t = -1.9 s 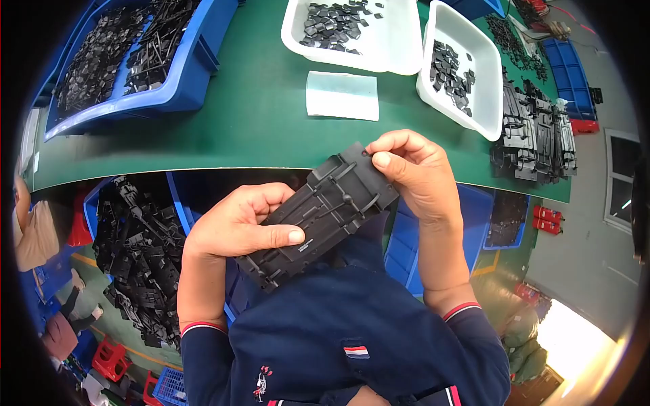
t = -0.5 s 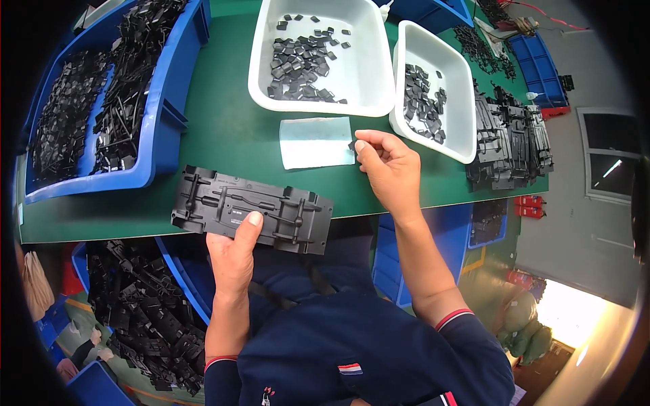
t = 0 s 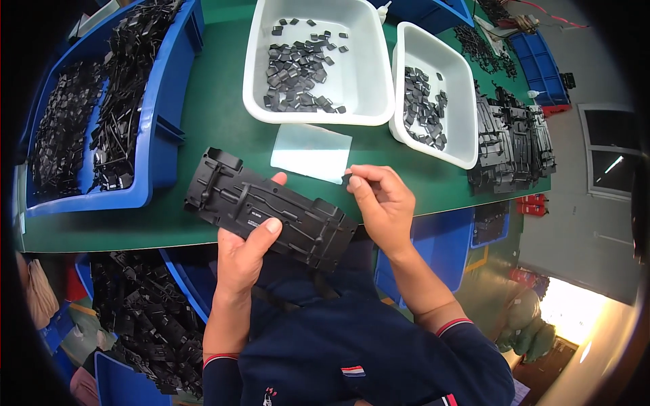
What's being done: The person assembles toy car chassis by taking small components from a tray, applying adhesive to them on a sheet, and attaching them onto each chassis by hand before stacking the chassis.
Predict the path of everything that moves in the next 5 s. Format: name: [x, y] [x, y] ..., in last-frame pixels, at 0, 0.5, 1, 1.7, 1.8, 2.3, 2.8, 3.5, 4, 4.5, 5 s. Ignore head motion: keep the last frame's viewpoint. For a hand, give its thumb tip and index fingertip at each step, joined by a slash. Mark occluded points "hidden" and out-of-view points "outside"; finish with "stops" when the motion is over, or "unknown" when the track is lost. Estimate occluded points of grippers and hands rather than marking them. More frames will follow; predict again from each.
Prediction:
black toy car chassis: [270, 210] [272, 209] [272, 206] [271, 215] [268, 220] [266, 238] [262, 247] [264, 235] [268, 209] stops
small black plastic piece: [346, 180] [344, 151] [341, 149] [363, 227] [363, 234] [364, 247] [361, 248] [344, 235] hidden hidden hidden
small black plastic piece: hidden hidden hidden hidden hidden hidden hidden hidden [429, 116] [454, 111] [362, 164]
left hand: [274, 221]/[264, 178] [273, 216]/[265, 173] [276, 210]/[269, 171] [267, 220]/[262, 188] [268, 226]/[261, 194] [281, 258]/[270, 224] [287, 268]/[274, 236] [282, 255]/[274, 227] [266, 222]/[257, 191] [267, 211]/[261, 197] [270, 213]/[266, 198]
right hand: [357, 178]/[355, 168] [351, 151]/[353, 143] [347, 150]/[349, 142] [367, 224]/[374, 226] [367, 230]/[372, 235] [372, 245]/[368, 252] [369, 248]/[364, 254] [362, 245]/[355, 242] [433, 122]/[433, 113] [456, 113]/[457, 112] [371, 165]/[367, 154]

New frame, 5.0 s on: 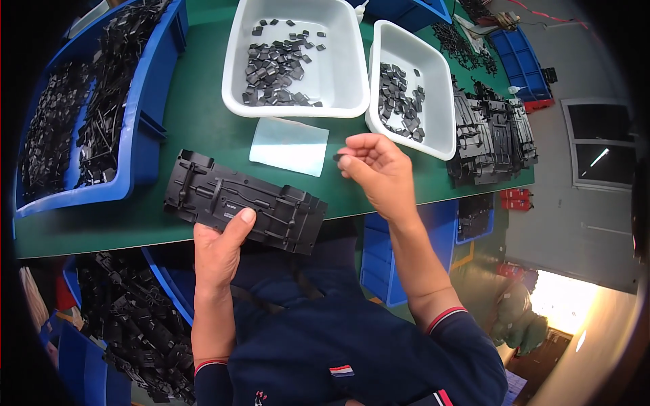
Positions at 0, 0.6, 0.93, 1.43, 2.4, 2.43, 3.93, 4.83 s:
small black plastic piece: [338, 157] [318, 142] [325, 140] [322, 243] [328, 258] [328, 259] hidden hidden
left hand: [248, 207]/[244, 193] [250, 211]/[248, 194] [251, 212]/[249, 195] [253, 207]/[253, 192] [283, 222]/[286, 214] [282, 222]/[286, 217] [249, 207]/[251, 198] [249, 202]/[249, 189]
right hand: [347, 158]/[343, 147] [323, 139]/[321, 135] [329, 142]/[328, 133] [329, 246]/[330, 245] [339, 265]/[330, 264] [340, 265]/[330, 264] [382, 115]/[384, 109] [342, 51]/[338, 48]

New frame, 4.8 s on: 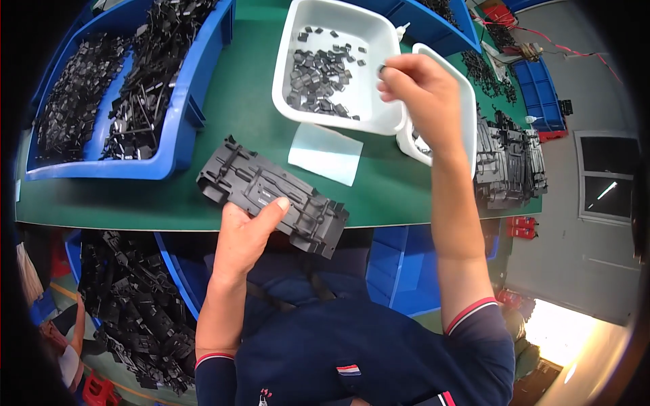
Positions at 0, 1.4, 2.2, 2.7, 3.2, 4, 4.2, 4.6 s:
black toy car chassis: [272, 197] [293, 196] [307, 229] [308, 235] [309, 233] [303, 205] stops
small black plastic piece: [382, 71] [358, 155] [361, 190] [367, 214] [368, 212] [351, 155] [350, 156] [359, 155]
left hand: [283, 201]/[283, 189] [303, 197]/[302, 169] [318, 235]/[323, 213] [324, 251]/[317, 211] [330, 252]/[321, 211] [321, 219]/[313, 176] stops
right hand: [388, 72]/[384, 68] [361, 156]/[364, 153] [367, 195]/[363, 181] [372, 218]/[377, 212] [369, 218]/[379, 217] [362, 164]/[360, 158] [361, 164]/[359, 158] [370, 161]/[370, 152]

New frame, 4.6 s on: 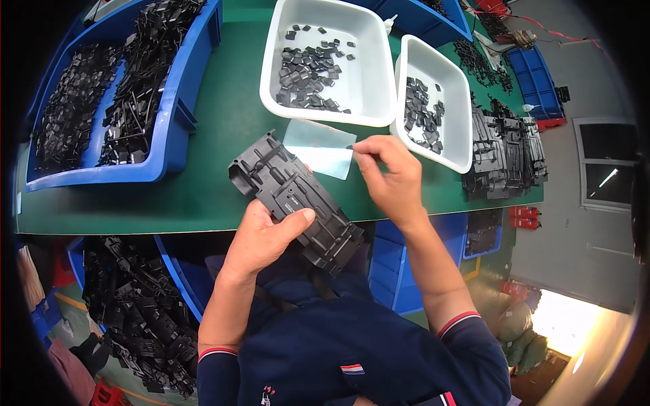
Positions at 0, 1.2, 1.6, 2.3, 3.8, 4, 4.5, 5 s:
black toy car chassis: [296, 201] [304, 214] [304, 206] [305, 205] [313, 241] [312, 241] [314, 248] [310, 252]
small black plastic piece: [350, 148] [354, 151] [342, 149] [351, 145] [328, 216] [329, 217] [328, 222] [325, 226]
left hand: [312, 214]/[306, 175] [325, 234]/[322, 192] [325, 227]/[321, 185] [326, 224]/[321, 184] [340, 259]/[335, 226] [339, 259]/[334, 225] [346, 262]/[338, 242] [343, 264]/[341, 244]
right hand: [363, 154]/[362, 144] [364, 156]/[364, 149] [354, 156]/[351, 148] [360, 154]/[358, 146] [338, 218]/[341, 212] [339, 217]/[341, 213] [338, 221]/[338, 218] [336, 224]/[334, 221]

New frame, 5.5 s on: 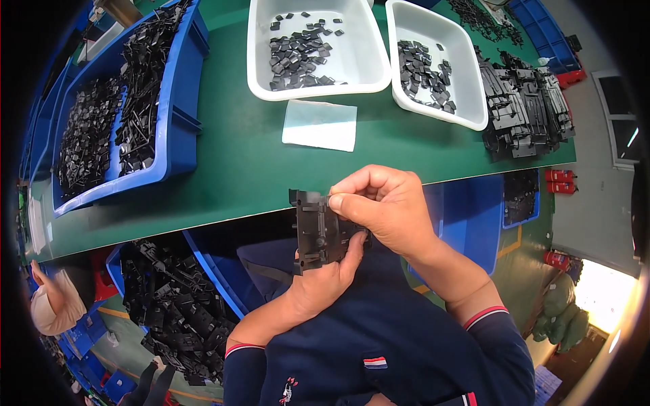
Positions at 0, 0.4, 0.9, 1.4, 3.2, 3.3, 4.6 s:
black toy car chassis: [324, 231] [319, 223] [318, 215] [296, 190] [301, 178] [301, 178] [316, 202]
small black plastic piece: hidden hidden hidden [324, 55] [351, 121] [351, 121] [322, 242]
left hand: [359, 239]/[355, 218] [355, 239]/[349, 220] [353, 233]/[346, 212] [306, 197]/[300, 167] [306, 175]/[299, 144] [307, 175]/[299, 144] [351, 238]/[347, 221]
right hand: [337, 197]/[336, 195] [334, 201]/[329, 187] [340, 180]/[335, 174] [330, 60]/[329, 58] [356, 119]/[356, 115] [356, 119]/[357, 115] [342, 248]/[323, 247]

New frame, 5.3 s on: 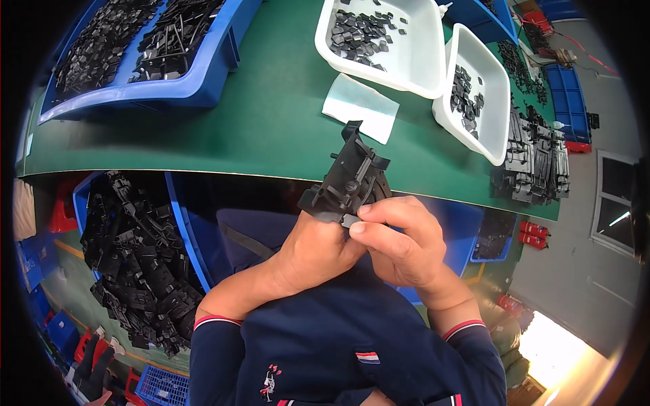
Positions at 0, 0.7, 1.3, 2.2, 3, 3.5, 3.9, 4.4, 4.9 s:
black toy car chassis: [347, 181] [355, 180] [353, 176] [368, 204] [560, 174] [555, 162] stops
left hand: [368, 224]/[369, 210] [366, 224]/[368, 205] [370, 222]/[371, 204] [389, 216]/[382, 168] [356, 198]/[358, 164] [333, 204]/[331, 170] [296, 204]/[293, 159] [149, 199]/[137, 162] [101, 33]/[95, 30]
right hand: [362, 234]/[356, 224] [363, 236]/[358, 219] [365, 227]/[358, 217] [430, 232]/[412, 222] [566, 195]/[562, 190] [570, 174]/[569, 179] [492, 109]/[492, 107] [465, 101]/[471, 97] [485, 126]/[486, 121]

